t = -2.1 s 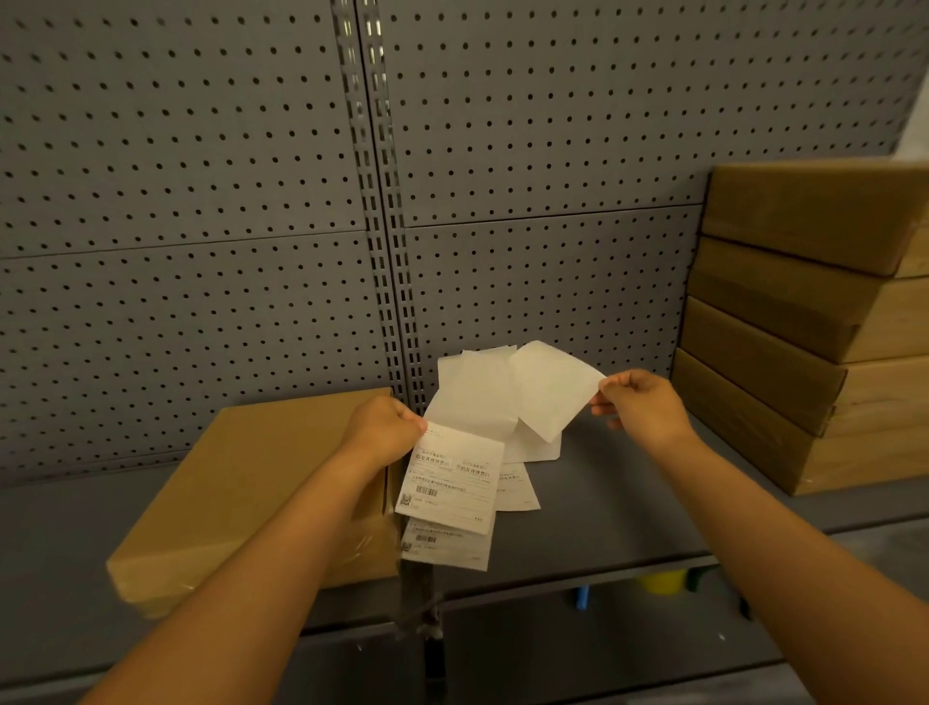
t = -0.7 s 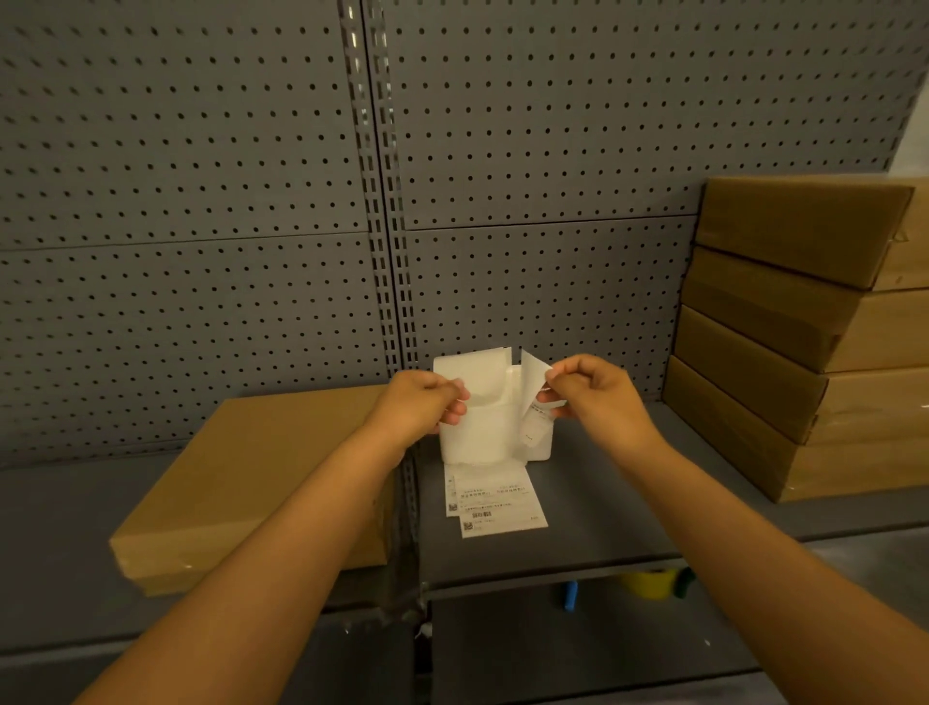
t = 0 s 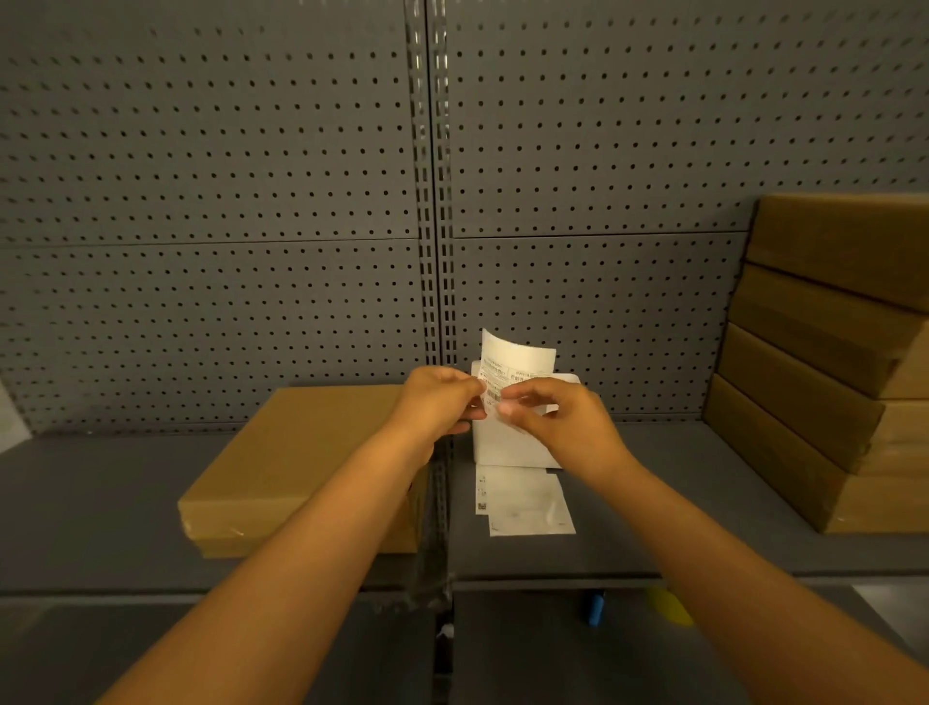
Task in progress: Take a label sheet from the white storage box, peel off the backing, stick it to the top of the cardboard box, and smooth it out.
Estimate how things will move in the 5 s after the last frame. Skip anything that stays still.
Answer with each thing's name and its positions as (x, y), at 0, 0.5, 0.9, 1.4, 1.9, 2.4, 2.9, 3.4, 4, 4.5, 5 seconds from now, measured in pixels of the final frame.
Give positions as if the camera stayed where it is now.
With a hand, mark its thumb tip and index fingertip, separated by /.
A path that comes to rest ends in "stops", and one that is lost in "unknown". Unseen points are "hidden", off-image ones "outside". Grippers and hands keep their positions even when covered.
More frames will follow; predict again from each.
white printed shipping label: (515, 369) (456, 377) (354, 362) (300, 364) (314, 372) (325, 392) (328, 416) (333, 424) stops
left hand: (482, 382)/(486, 386) (416, 383)/(424, 388) (319, 366)/(321, 369) (270, 361)/(276, 366) (273, 374)/(278, 372) (287, 393)/(289, 395) (290, 413)/(287, 418) (299, 423)/(291, 430) (302, 432)/(288, 433) (288, 413)/(293, 418) (286, 413)/(305, 403)
right hand: (500, 401)/(500, 393) (496, 375)/(502, 387) (392, 363)/(396, 373) (335, 359)/(335, 370) (348, 363)/(351, 374) (363, 390)/(363, 402) (364, 412)/(369, 417) (363, 423)/(374, 423) (363, 428)/(373, 427) (375, 406)/(374, 413) (364, 414)/(371, 424)

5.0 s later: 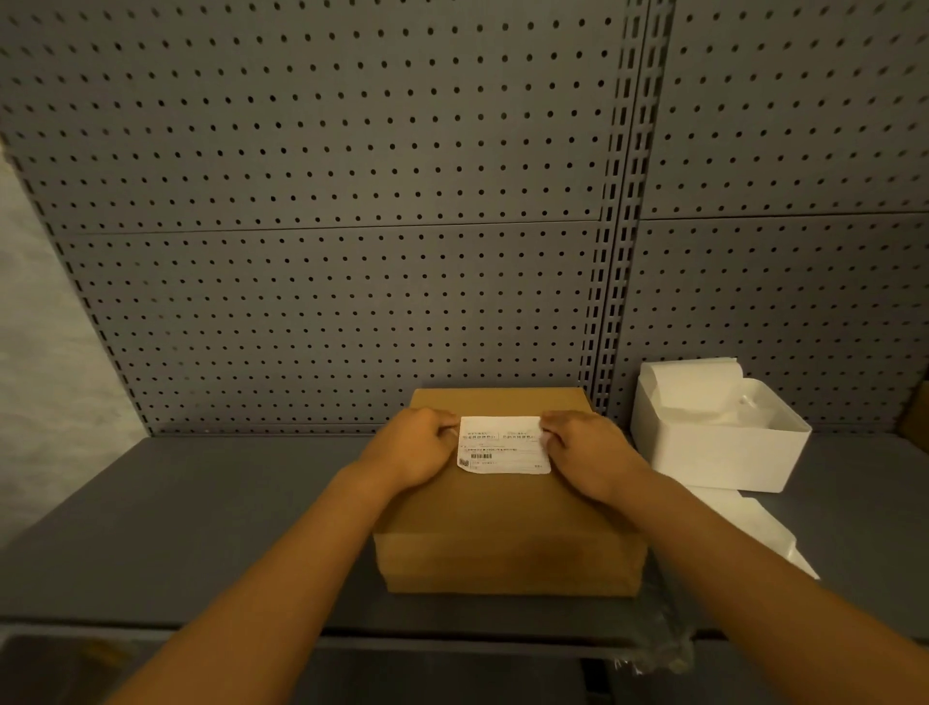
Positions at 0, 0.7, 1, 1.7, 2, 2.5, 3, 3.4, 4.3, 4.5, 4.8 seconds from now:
left hand: (457, 425)/(467, 412) (458, 431)/(461, 427) (466, 449)/(475, 438) (479, 469)/(488, 455) (483, 483)/(498, 468) (461, 473)/(481, 462) (489, 451)/(466, 422) (487, 448)/(463, 420) (482, 420)/(458, 414) (474, 418)/(478, 407) (487, 443)/(482, 403)
right hand: (545, 428)/(545, 438) (529, 433)/(530, 440) (521, 449)/(517, 433) (513, 476)/(505, 451) (506, 486)/(497, 469) (516, 478)/(513, 480) (506, 455)/(522, 426) (514, 448)/(522, 422) (509, 424)/(524, 409) (519, 423)/(512, 404) (513, 441)/(516, 403)

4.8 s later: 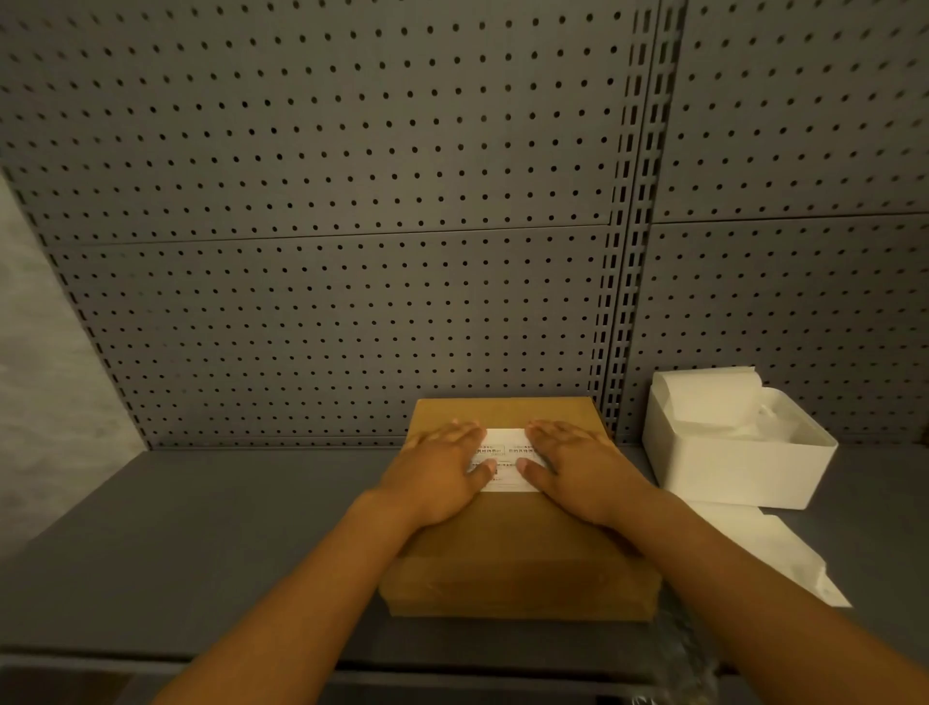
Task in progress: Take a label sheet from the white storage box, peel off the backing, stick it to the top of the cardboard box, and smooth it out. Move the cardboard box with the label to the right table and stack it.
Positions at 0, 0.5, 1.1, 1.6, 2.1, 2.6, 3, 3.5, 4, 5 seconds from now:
white printed shipping label: (507, 458) (503, 456) (508, 458) (507, 457) (492, 440) (491, 387) (619, 343) (891, 267) outside outside
flat brown cardboard box: (514, 506) (514, 506) (514, 506) (511, 502) (493, 482) (491, 428) (622, 384) (920, 313) outside outside
left hand: (493, 459)/(488, 416) (494, 467)/(492, 424) (459, 457)/(463, 425) (434, 460)/(416, 450) (408, 460)/(392, 448) (394, 419)/(365, 390) (507, 383)/(461, 352) (758, 323)/(663, 279) outside/(885, 63) outside
right hand: (520, 458)/(523, 417) (511, 470)/(508, 429) (553, 459)/(549, 430) (593, 469)/(609, 462) (586, 469)/(602, 448) (603, 421)/(629, 386) (768, 394)/(790, 343) outside outside unknown

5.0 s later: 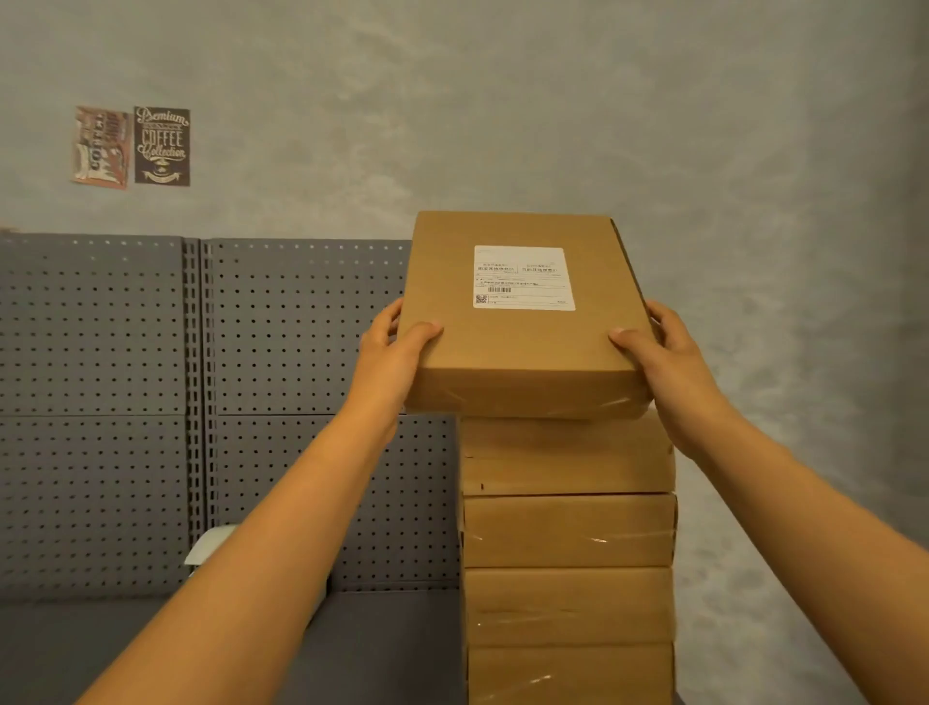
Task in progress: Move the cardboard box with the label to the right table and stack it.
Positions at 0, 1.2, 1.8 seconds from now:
white printed shipping label: (523, 278) (562, 330) hidden
flat brown cardboard box: (524, 313) (577, 370) (573, 376)
left hand: (435, 315)/(409, 294) (501, 333)/(465, 322) (495, 334)/(454, 332)
right hand: (618, 318)/(642, 294) (639, 345)/(655, 327) (634, 344)/(657, 329)

